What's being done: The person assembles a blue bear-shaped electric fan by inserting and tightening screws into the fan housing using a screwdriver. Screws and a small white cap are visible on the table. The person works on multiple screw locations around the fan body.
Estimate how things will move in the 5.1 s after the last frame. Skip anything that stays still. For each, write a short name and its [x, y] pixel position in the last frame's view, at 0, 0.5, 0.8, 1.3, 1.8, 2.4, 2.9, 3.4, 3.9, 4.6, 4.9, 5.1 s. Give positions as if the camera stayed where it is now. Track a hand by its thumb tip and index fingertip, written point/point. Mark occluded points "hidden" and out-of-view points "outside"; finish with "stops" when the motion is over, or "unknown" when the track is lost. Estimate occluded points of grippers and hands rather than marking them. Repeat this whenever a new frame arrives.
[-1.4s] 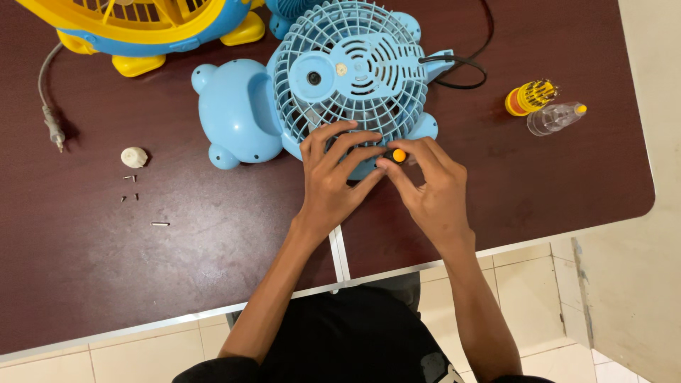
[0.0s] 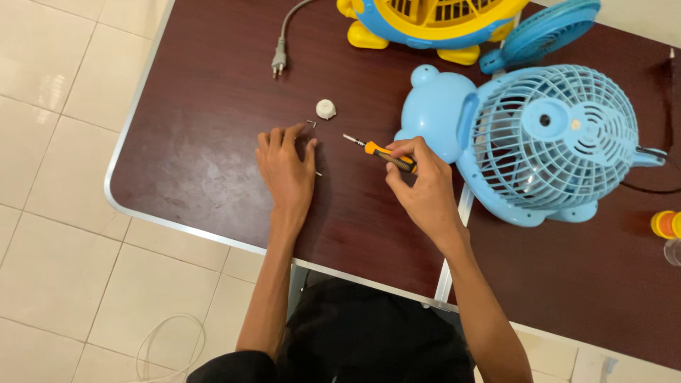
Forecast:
light blue bear-shaped fan: [529, 140] [529, 140] [529, 140] [529, 140] [529, 140] [537, 150] [513, 170] [494, 181] stops
black and yellow screwdriver: [384, 153] [369, 147] [367, 146] [402, 133] [597, 116] [599, 123] [595, 145] [608, 121] [589, 111] [554, 121] stops
small metal screw: [310, 121] [310, 121] hidden hidden hidden hidden hidden hidden [569, 91] [533, 101] stops
left hand: [313, 141]/[303, 126] [303, 144]/[295, 132] [310, 133]/[302, 126] [329, 137]/[325, 134] [472, 141]/[470, 134] [548, 127]/[552, 121] [556, 107]/[552, 104] [562, 107]/[575, 89] [548, 111]/[552, 96] [528, 115]/[533, 105] stops
right hand: [387, 164]/[396, 155] [375, 155]/[374, 144] [374, 154]/[373, 144] [410, 147]/[405, 128] [586, 122]/[603, 98] [587, 122]/[610, 100] [583, 142]/[589, 134] [592, 119]/[592, 100] [564, 113]/[564, 109] [535, 126]/[535, 124] stops

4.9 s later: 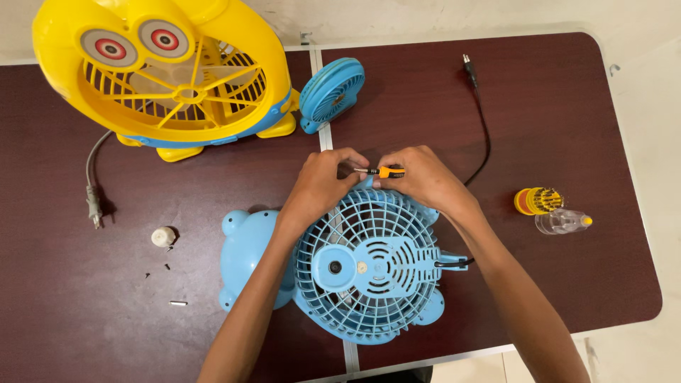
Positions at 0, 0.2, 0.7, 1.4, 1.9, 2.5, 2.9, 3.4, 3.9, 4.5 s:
black and yellow screwdriver: [387, 172] [388, 173] [417, 160] [400, 171] [399, 170] [383, 170] [387, 170] [380, 178] stops
left hand: [362, 175]/[365, 164] [362, 174]/[365, 162] [373, 176]/[376, 169] [368, 173]/[377, 172] [368, 173]/[376, 175] [369, 181]/[379, 168] [379, 181]/[381, 164] [376, 181]/[376, 156] [378, 176]/[375, 159] [382, 178]/[373, 162]
right hand: [372, 186]/[375, 179] [373, 184]/[379, 181] [407, 173]/[416, 160] [390, 179]/[395, 168] [387, 176]/[393, 169] [374, 180]/[393, 171] [380, 174]/[396, 165] [382, 173]/[377, 161] [370, 163]/[387, 168] [372, 166]/[388, 168]

